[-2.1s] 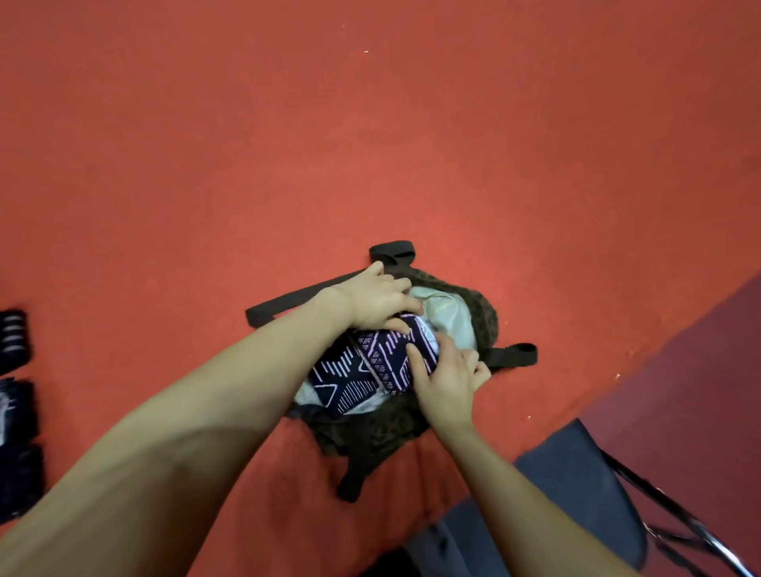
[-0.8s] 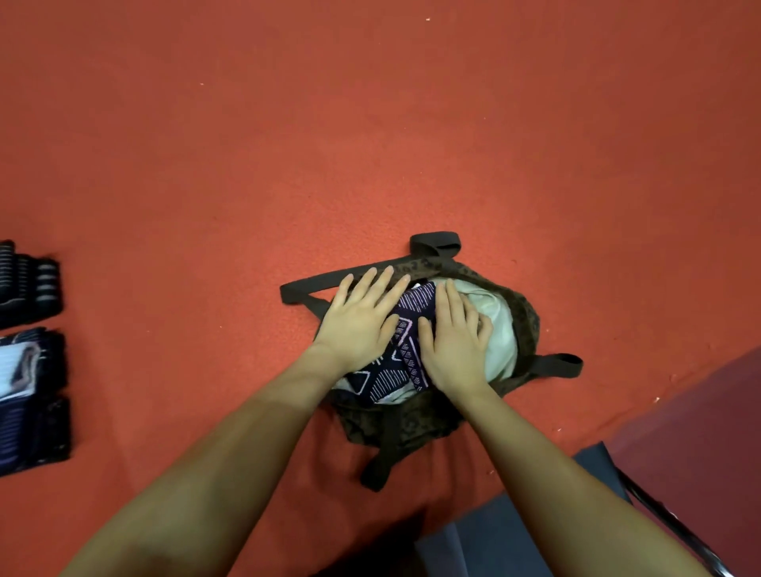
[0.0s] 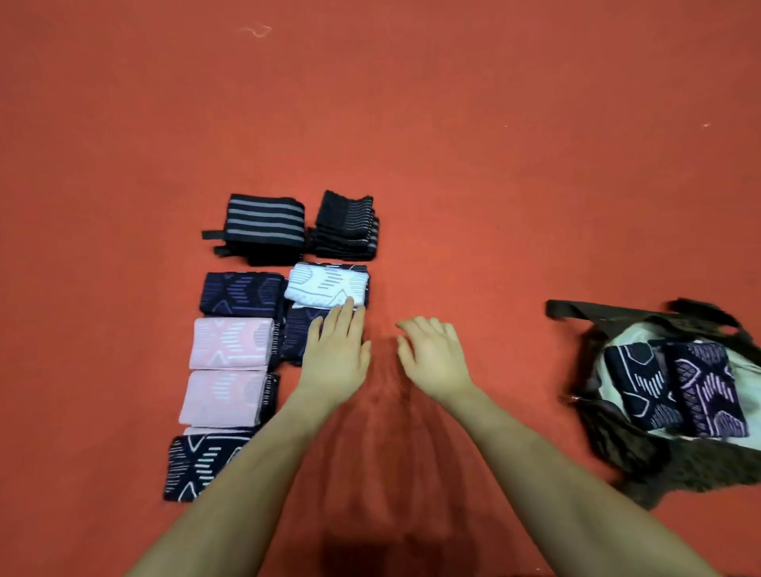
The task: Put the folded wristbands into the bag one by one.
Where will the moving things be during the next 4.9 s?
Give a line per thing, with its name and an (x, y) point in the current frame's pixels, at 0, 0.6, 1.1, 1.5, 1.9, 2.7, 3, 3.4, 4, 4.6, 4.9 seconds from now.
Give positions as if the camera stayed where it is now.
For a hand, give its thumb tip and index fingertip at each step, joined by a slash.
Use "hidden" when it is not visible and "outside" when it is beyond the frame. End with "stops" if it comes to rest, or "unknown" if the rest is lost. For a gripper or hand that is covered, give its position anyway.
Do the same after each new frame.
leopard-print bag: (678, 404) (678, 404) (678, 404) (678, 404) (678, 404) (678, 404) (678, 404) (678, 404) (649, 410) (615, 404) (598, 400)
navy wristband with purple pattern: (307, 333) (323, 345) (324, 349) (357, 368) (381, 372) (469, 380) (632, 359) outside (760, 403) outside (753, 386)
left hand: (365, 349)/(353, 326) (307, 346)/(302, 350) (310, 347)/(302, 332) (341, 363)/(338, 345) (367, 358)/(353, 327) (454, 362)/(448, 329) (621, 337)/(613, 299) outside (753, 378)/(744, 350) (756, 377)/outside outside
right hand: (402, 339)/(403, 335) (348, 337)/(357, 333) (335, 348)/(350, 333) (374, 367)/(388, 362) (391, 372)/(410, 350) (483, 384)/(485, 367) (648, 365)/(645, 349) outside outside outside outside

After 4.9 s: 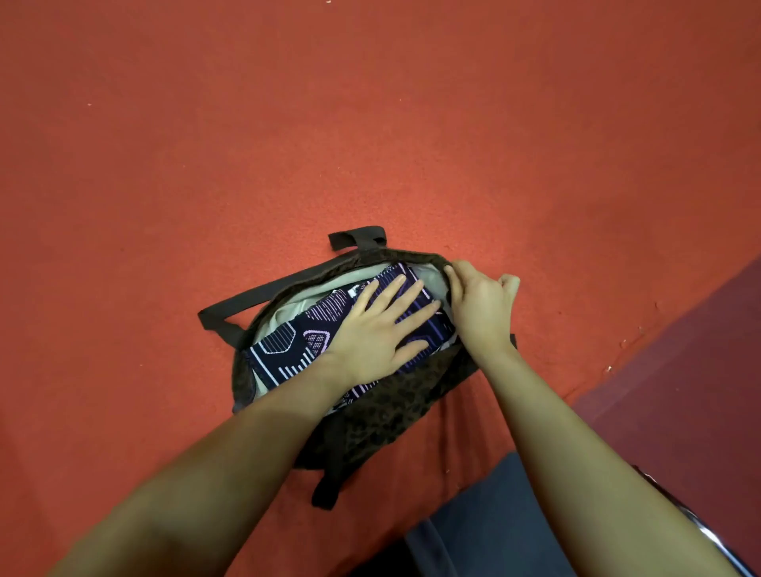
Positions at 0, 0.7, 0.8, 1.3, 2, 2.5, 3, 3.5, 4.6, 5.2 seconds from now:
leopard-print bag: (357, 357) (365, 356) (370, 352) (403, 334) stops
white patterned wristband: outside outside outside outside outside outside outside (25, 462) (155, 409) (277, 383)
left hand: (423, 338)/(428, 305) (382, 344)/(387, 304) (345, 351)/(348, 313) (22, 474)/(39, 416) outside outside outside outside (121, 408)/(87, 357) (257, 353)/(257, 310)
right hand: (456, 263)/(450, 282) (427, 284)/(437, 257) (395, 297)/(403, 269) (70, 423)/(100, 395) outside outside outside/(4, 440) outside/(50, 435) (186, 412)/(207, 367) (298, 380)/(320, 367)

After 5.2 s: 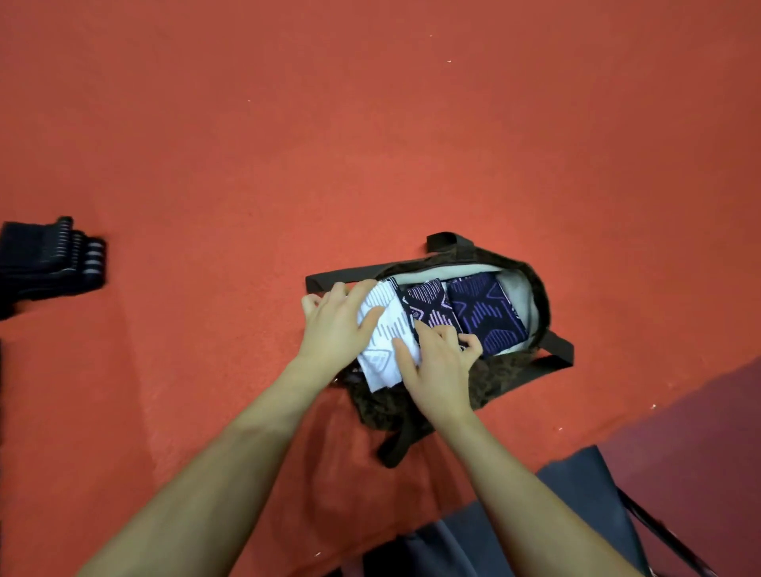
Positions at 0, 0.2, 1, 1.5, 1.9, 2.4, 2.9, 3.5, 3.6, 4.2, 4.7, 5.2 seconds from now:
white patterned wristband: (383, 335) (388, 336) (371, 332) (366, 332) (365, 335) (365, 331) (375, 341) stops
navy wristband with purple pattern: outside outside outside outside outside outside outside outside outside (2, 374) outside (97, 339)
left hand: (378, 305)/(371, 277) (384, 314)/(374, 293) (335, 342)/(326, 355) (311, 333)/(306, 339) (351, 384)/(340, 382) (340, 391)/(342, 381) (98, 385)/(114, 360) outside outside outside outside outside
right hand: (401, 337)/(413, 334) (402, 340)/(416, 334) (359, 321)/(367, 288) (357, 321)/(371, 305) (372, 348)/(366, 335) (370, 342)/(368, 318) (175, 351)/(170, 323) outside outside outside outside (7, 352)/(47, 319)

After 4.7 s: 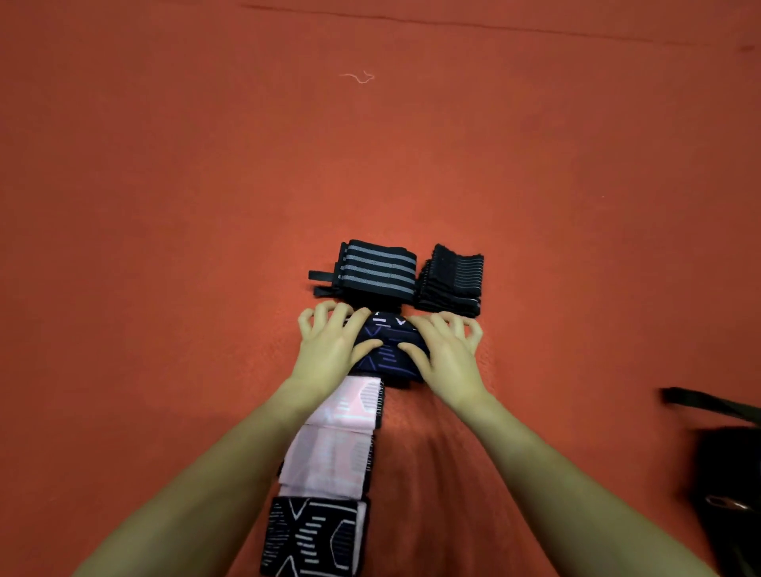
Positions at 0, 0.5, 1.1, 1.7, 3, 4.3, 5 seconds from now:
navy wristband with purple pattern: (389, 347) (579, 395) outside outside outside hidden hidden
left hand: (379, 339)/(363, 320) (614, 399)/(575, 362) outside outside outside (339, 384)/(331, 354) (338, 397)/(323, 377)
right hand: (402, 339)/(405, 323) (647, 412)/(638, 385) outside outside outside (358, 388)/(372, 356) (349, 406)/(370, 376)

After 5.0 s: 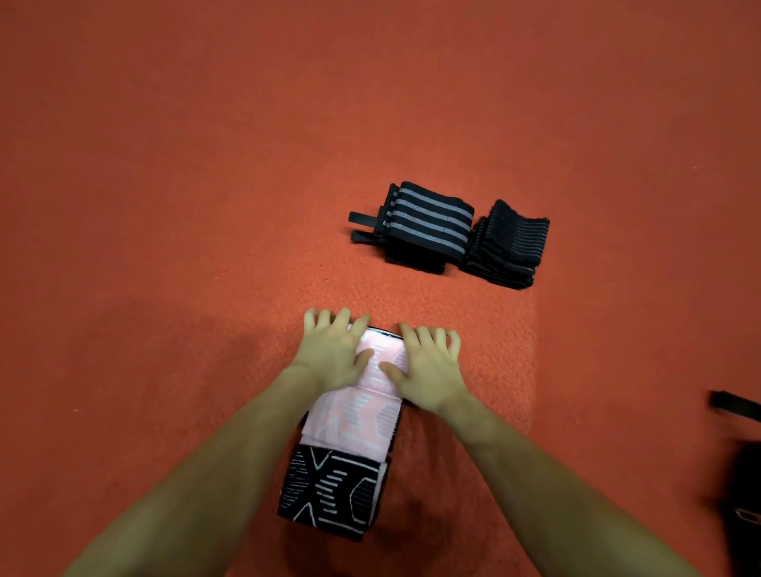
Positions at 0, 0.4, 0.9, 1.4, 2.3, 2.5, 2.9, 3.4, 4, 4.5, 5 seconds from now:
pink patterned wristband: (380, 360) (408, 369) (513, 409) outside outside outside outside outside stops
pink patterned wristband: (354, 422) (354, 422) (354, 422) (354, 422) (354, 422) (354, 422) (354, 422) (354, 422) (354, 422) (354, 422) (371, 419)
left hand: (370, 353)/(354, 330) (394, 347)/(381, 321) (490, 377)/(480, 346) outside outside outside outside outside outside (578, 426)/(548, 400) (357, 408)/(355, 363)
right hand: (381, 364)/(403, 336) (409, 368)/(423, 331) (502, 395)/(509, 376) outside outside outside outside outside outside (624, 417)/(619, 386) (384, 401)/(399, 374)

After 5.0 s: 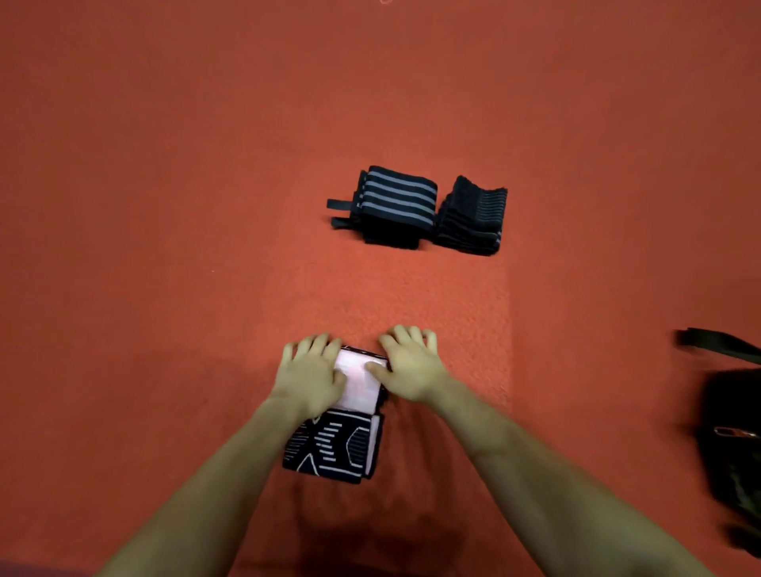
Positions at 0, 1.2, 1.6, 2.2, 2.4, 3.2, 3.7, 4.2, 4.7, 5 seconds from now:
leopard-print bag: (732, 446) (732, 446) (732, 446) (732, 446) (732, 446) (732, 446) (732, 446) outside outside outside
pink patterned wristband: (359, 381) (407, 365) (449, 357) (722, 380) outside outside outside outside outside outside
left hand: (343, 365)/(340, 332) (404, 349)/(390, 327) (456, 343)/(443, 314) outside outside outside outside outside/(738, 379) (759, 394)/(726, 394) outside/(752, 394)
right hand: (367, 359)/(381, 337) (415, 361)/(428, 341) (468, 354)/(472, 338) outside outside outside outside outside outside outside

